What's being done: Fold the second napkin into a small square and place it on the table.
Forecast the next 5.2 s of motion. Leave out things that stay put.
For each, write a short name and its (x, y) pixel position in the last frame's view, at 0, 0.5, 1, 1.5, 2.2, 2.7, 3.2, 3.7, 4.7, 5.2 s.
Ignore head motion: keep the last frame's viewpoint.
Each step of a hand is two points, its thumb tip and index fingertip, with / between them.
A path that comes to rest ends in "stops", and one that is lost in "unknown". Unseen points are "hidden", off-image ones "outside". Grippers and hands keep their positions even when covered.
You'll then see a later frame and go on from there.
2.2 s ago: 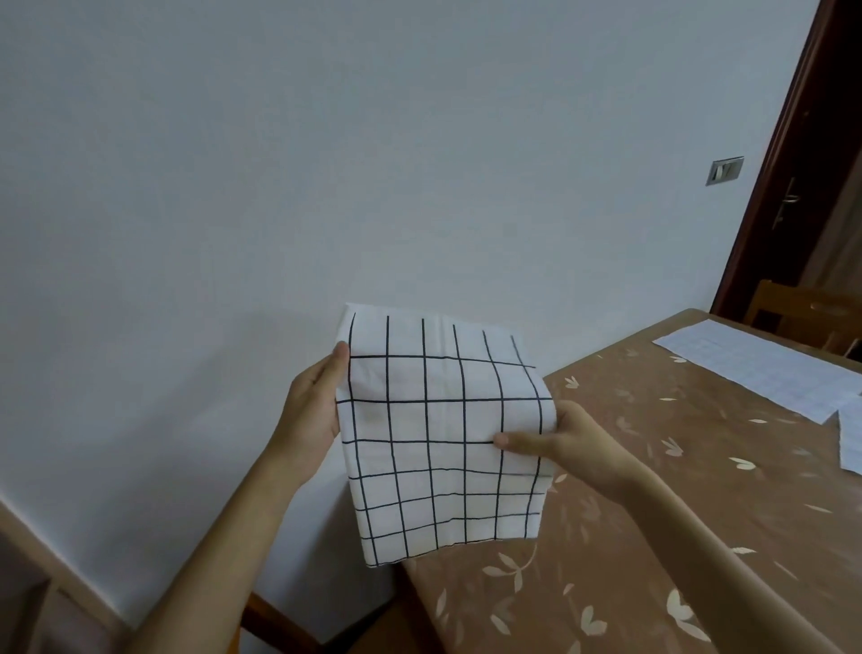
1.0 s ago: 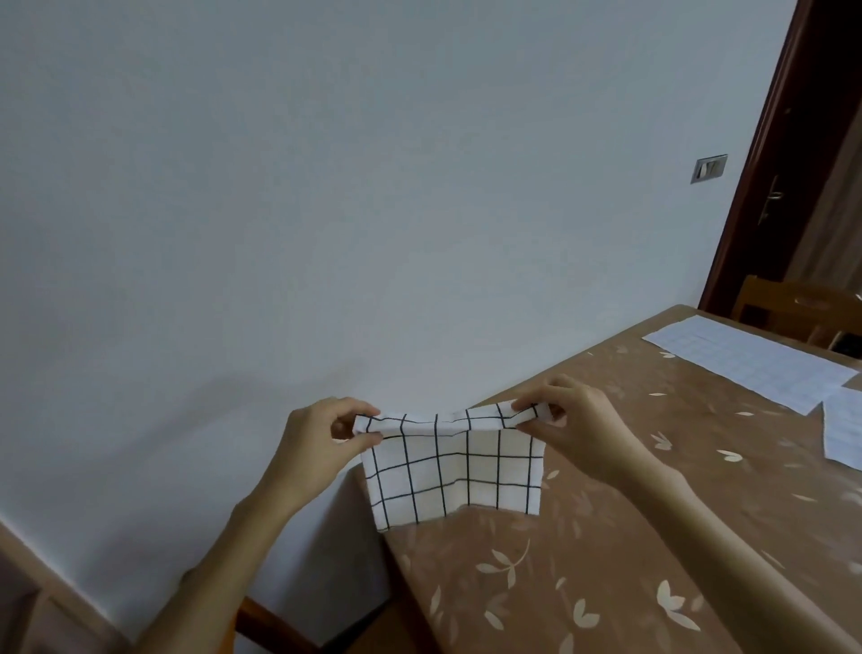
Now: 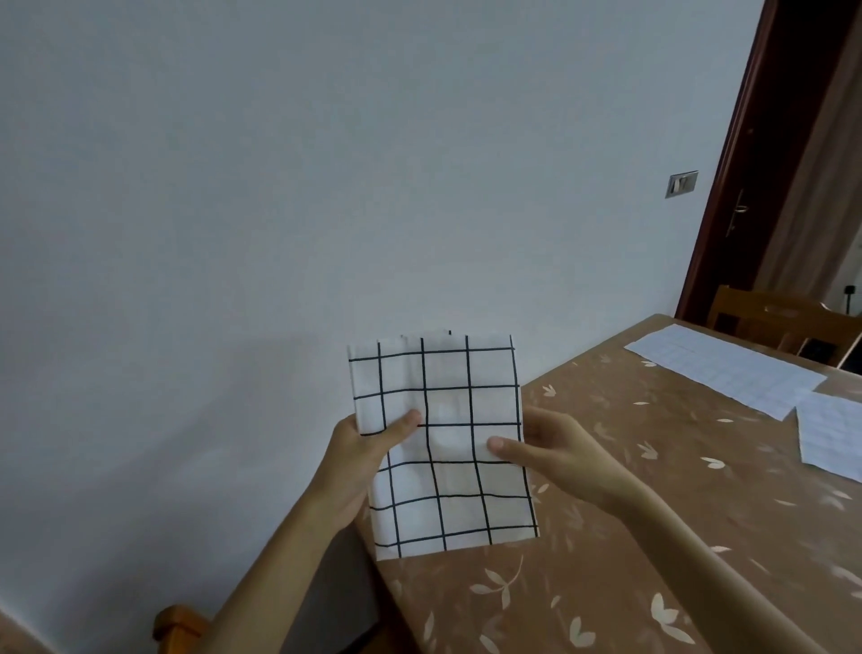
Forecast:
white napkin with black grid: (444, 445) (461, 451) (467, 460) (472, 463) (457, 456) (454, 455) (445, 468) (438, 429) (463, 453) (457, 463)
left hand: (420, 418)/(419, 405) (394, 430)/(409, 425) (390, 423)/(393, 417) (382, 439)/(397, 403) (366, 418)/(393, 409) (352, 413)/(380, 417) (445, 439)/(441, 410) (414, 408)/(397, 410) (394, 426)/(415, 432) (422, 436)/(415, 442)
right hand: (492, 447)/(486, 430) (503, 408)/(513, 445) (523, 411)/(501, 408) (526, 409)/(503, 387) (520, 408)/(496, 376) (524, 397)/(493, 415) (461, 423)/(436, 399) (480, 397)/(495, 352) (508, 430)/(493, 433) (480, 429)/(486, 412)

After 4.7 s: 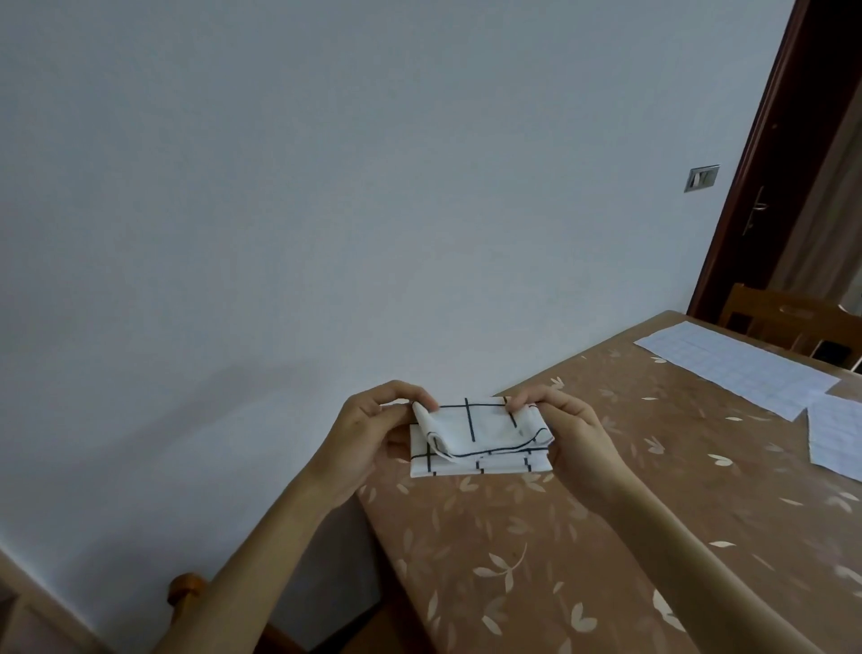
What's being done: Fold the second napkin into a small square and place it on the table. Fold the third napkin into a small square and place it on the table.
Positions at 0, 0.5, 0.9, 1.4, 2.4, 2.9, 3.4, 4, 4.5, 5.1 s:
white napkin with black grid: (480, 436) (474, 446) (480, 457) (478, 508) (481, 515) (500, 569) (499, 599) (497, 594) stops
left hand: (412, 407)/(434, 413) (439, 418)/(432, 423) (465, 473)/(456, 410) (493, 465)/(496, 445) (462, 473)/(463, 483) (483, 532)/(481, 517) (480, 580)/(488, 555) (491, 595)/(484, 553) (562, 628)/(558, 620) outside
right hand: (524, 416)/(511, 416) (499, 412)/(503, 396) (509, 407)/(498, 398) (480, 414)/(484, 408) (505, 492)/(513, 496) (526, 593)/(522, 594) (510, 628)/(531, 599) (504, 635)/(524, 630) outside outside

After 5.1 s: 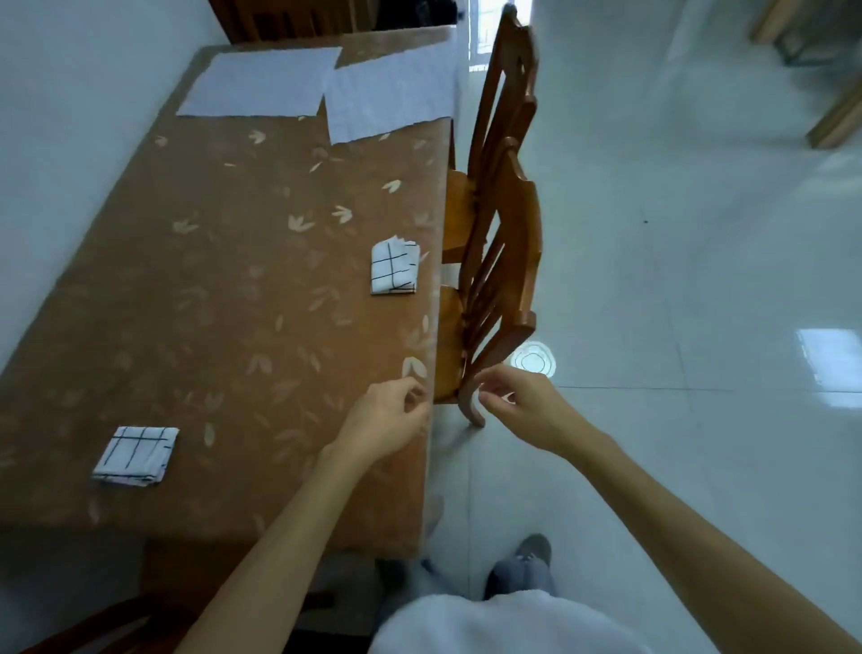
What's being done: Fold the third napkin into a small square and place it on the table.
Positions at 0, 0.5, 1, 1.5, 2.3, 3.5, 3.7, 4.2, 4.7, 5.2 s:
white napkin with black grid: (391, 92) (391, 92) (391, 92) (391, 92) (391, 92) (391, 92) (396, 102) (396, 104) (411, 90) (425, 70)
left hand: (430, 401)/(429, 394) (648, 319)/(638, 309) (649, 180)/(640, 181) (630, 87)/(621, 91) outside (454, 59)/(431, 69) (451, 76)/(438, 83) (452, 87)/(437, 103) (433, 76)/(444, 77) (434, 42)/(428, 48)
right hand: (484, 393)/(478, 382) (670, 310)/(662, 298) (697, 169)/(690, 165) (669, 80)/(659, 82) outside (455, 39)/(435, 46) (443, 39)/(429, 42) (439, 42)/(421, 45) (423, 33)/(434, 32) (417, 2)/(418, 11)

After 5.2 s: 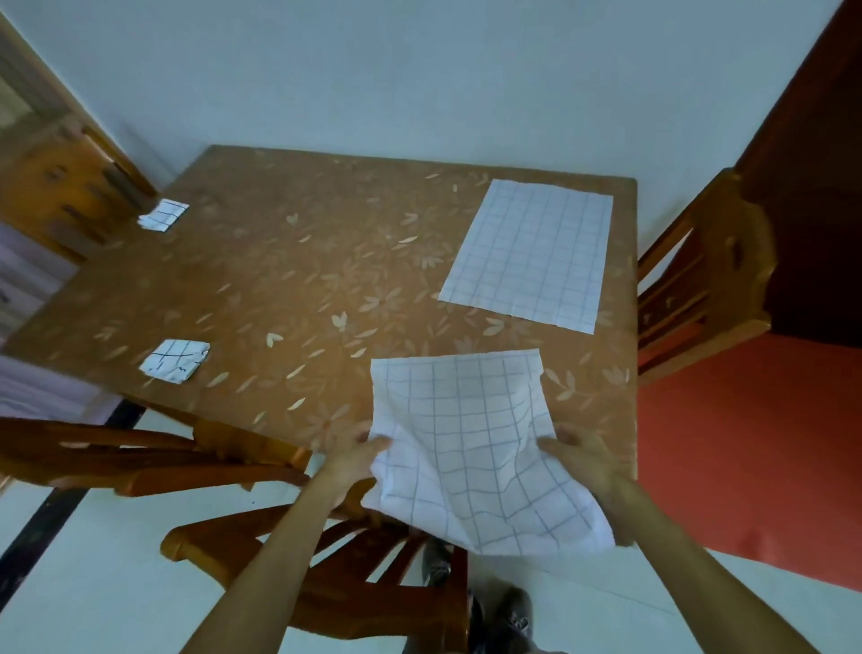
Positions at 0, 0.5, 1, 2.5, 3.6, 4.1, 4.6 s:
white napkin with black grid: (471, 452) (451, 411) (367, 323) (299, 236) (366, 328) (348, 289) (353, 300)
left hand: (390, 441)/(394, 432) (299, 353)/(306, 333) (230, 289)/(257, 293) (58, 206)/(135, 260) (240, 284)/(219, 192) (224, 235)/(206, 207) (216, 230)/(206, 209)
right hand: (538, 439)/(536, 441) (535, 351)/(540, 369) (441, 294)/(447, 300) (403, 215)/(453, 259) (231, 246)/(197, 116) (311, 277)/(311, 227) (345, 231)/(351, 226)

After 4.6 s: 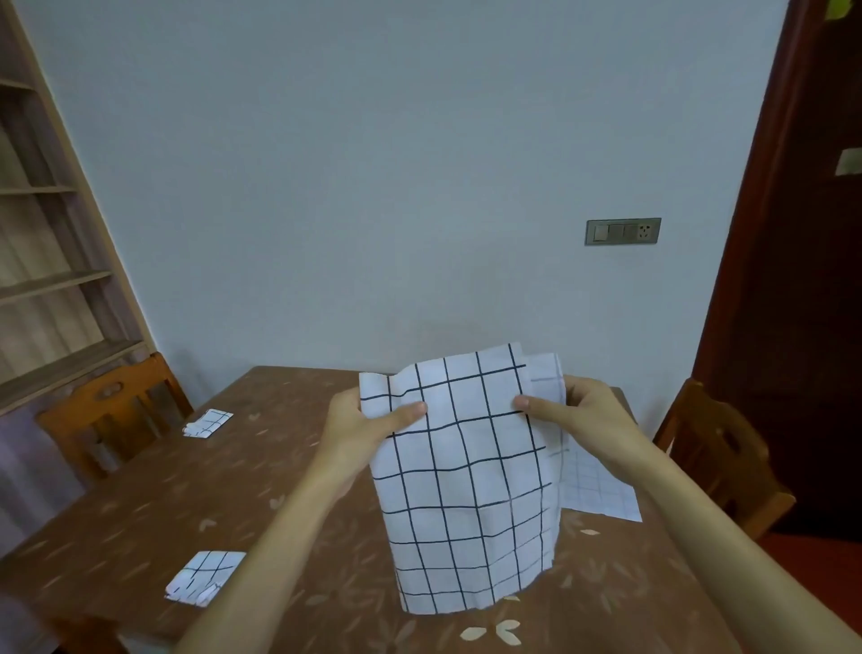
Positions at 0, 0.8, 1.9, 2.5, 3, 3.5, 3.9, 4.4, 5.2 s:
white napkin with black grid: (467, 475) (463, 467) (431, 516) (458, 501) (465, 445) (470, 439) (473, 479) (491, 463) (459, 456)
left hand: (421, 408)/(411, 395) (398, 404)/(390, 380) (454, 409)/(445, 408) (448, 440)/(441, 416) (420, 391)/(412, 383) (401, 422)/(368, 421) (369, 411)/(378, 400) (387, 431)/(397, 412) (350, 401)/(370, 400)
right hand: (522, 405)/(520, 402) (519, 380)/(519, 403) (456, 433)/(454, 407) (464, 403)/(478, 416) (520, 444)/(542, 410) (529, 420)/(552, 454) (552, 409)/(532, 402) (559, 390)/(538, 362) (565, 399)/(532, 409)

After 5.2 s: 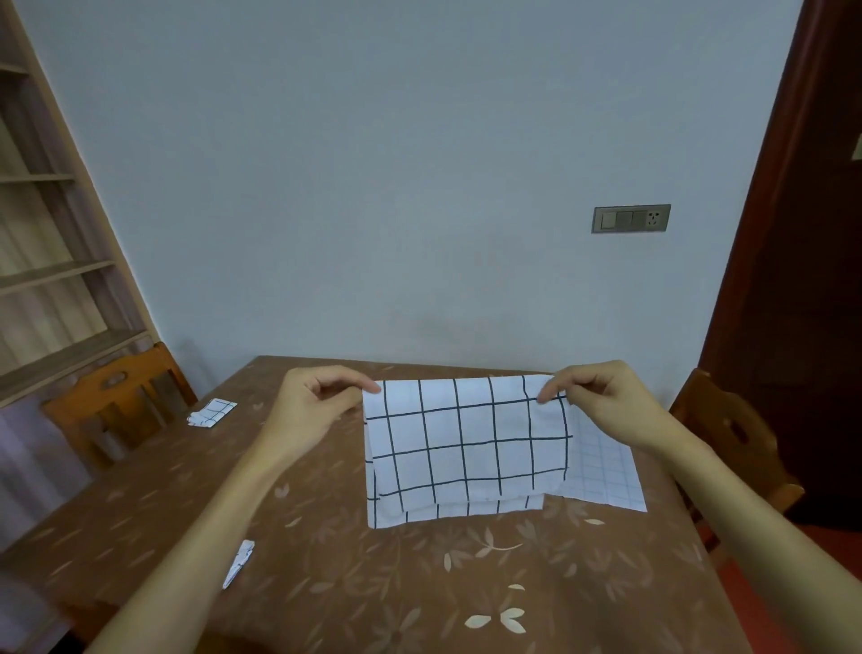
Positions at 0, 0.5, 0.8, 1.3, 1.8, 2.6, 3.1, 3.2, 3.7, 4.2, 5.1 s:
white napkin with black grid: (466, 448) (479, 464) (489, 438) (474, 420) (482, 412) (502, 386) (481, 410) (484, 414) (485, 400) (491, 413) (484, 425)
left hand: (355, 391)/(375, 390) (469, 423)/(464, 385) (468, 398)/(465, 385) (455, 395)/(438, 368) (423, 374)/(422, 371) (444, 414)/(424, 382) (424, 371)/(436, 373) (427, 368)/(431, 380) (426, 393)/(430, 371) (418, 405)/(413, 368) (383, 389)/(417, 390)
right hand: (575, 389)/(541, 399) (494, 390)/(484, 380) (523, 381)/(538, 319) (535, 373)/(523, 389) (525, 365)/(516, 364) (538, 364)/(545, 381) (531, 370)/(514, 372) (533, 371)/(516, 372) (535, 389)/(525, 396) (549, 380)/(530, 369) (540, 367)/(517, 364)

